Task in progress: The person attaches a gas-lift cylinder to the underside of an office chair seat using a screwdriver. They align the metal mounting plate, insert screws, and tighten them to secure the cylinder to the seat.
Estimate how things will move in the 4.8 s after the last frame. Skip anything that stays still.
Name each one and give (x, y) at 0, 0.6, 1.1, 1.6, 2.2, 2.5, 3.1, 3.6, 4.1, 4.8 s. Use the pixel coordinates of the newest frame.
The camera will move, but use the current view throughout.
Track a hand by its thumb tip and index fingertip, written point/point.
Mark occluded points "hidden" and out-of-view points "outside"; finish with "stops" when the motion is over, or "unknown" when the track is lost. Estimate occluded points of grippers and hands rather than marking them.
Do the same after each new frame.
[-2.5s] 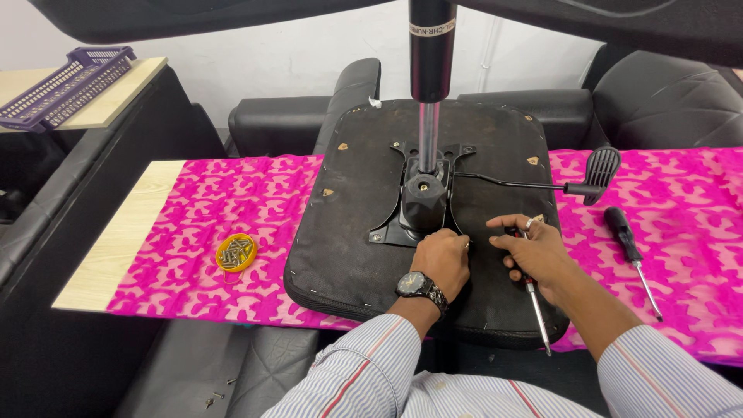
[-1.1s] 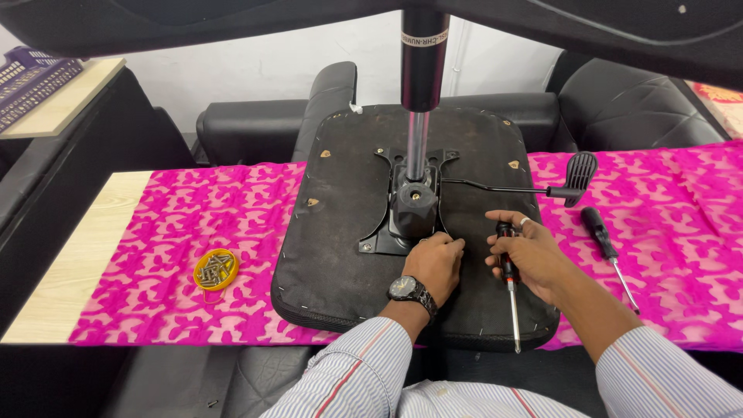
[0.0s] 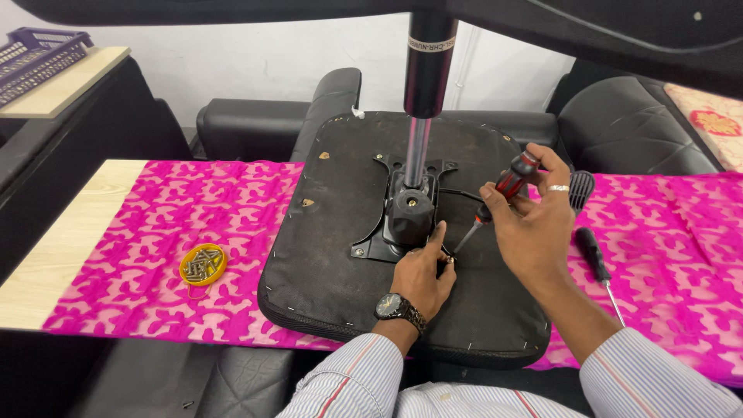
red and black screwdriver: (493, 202) (476, 205) (483, 206) (474, 205) stops
left hand: (450, 266)/(440, 223) (449, 265)/(440, 225) (449, 266)/(441, 225) (449, 266)/(441, 225) (449, 266)/(443, 225) (450, 266)/(442, 225) (451, 265)/(441, 222) (453, 265)/(440, 226) (451, 266)/(443, 238) (449, 266)/(443, 239)
right hand: (489, 188)/(531, 148) (466, 204)/(497, 158) (473, 197)/(508, 155) (461, 203)/(492, 155) (454, 211)/(485, 160) (469, 203)/(494, 154) (460, 207)/(486, 169) (464, 203)/(491, 163) (466, 204)/(491, 169) (472, 204)/(493, 164)

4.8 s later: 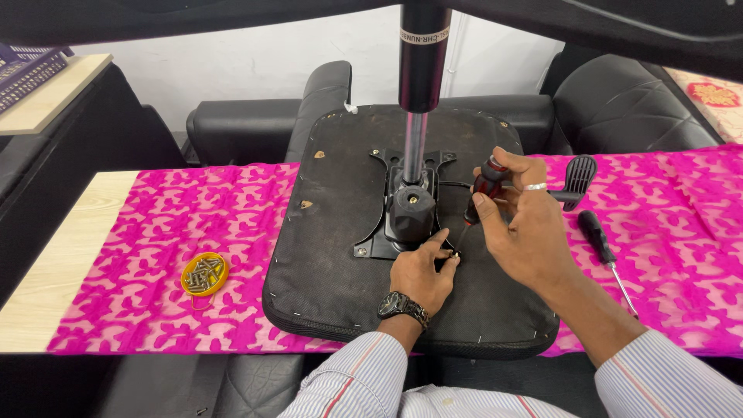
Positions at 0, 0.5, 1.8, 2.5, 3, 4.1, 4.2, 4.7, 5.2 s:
red and black screwdriver: (479, 199) (472, 201) (460, 198) (470, 202) (474, 207) (472, 203) (473, 206) (478, 201) (470, 202)
left hand: (454, 259)/(446, 232) (454, 257)/(443, 230) (452, 259)/(443, 232) (449, 263)/(440, 232) (451, 264)/(440, 233) (452, 263)/(444, 249) (454, 263)/(445, 251) (453, 262)/(441, 231) (452, 262)/(441, 229)
right hand: (477, 195)/(497, 152) (460, 201)/(486, 161) (445, 201)/(464, 164) (461, 195)/(488, 157) (460, 202)/(495, 173) (467, 196)/(487, 156) (467, 200)/(492, 166) (466, 197)/(497, 165) (462, 198)/(480, 157)

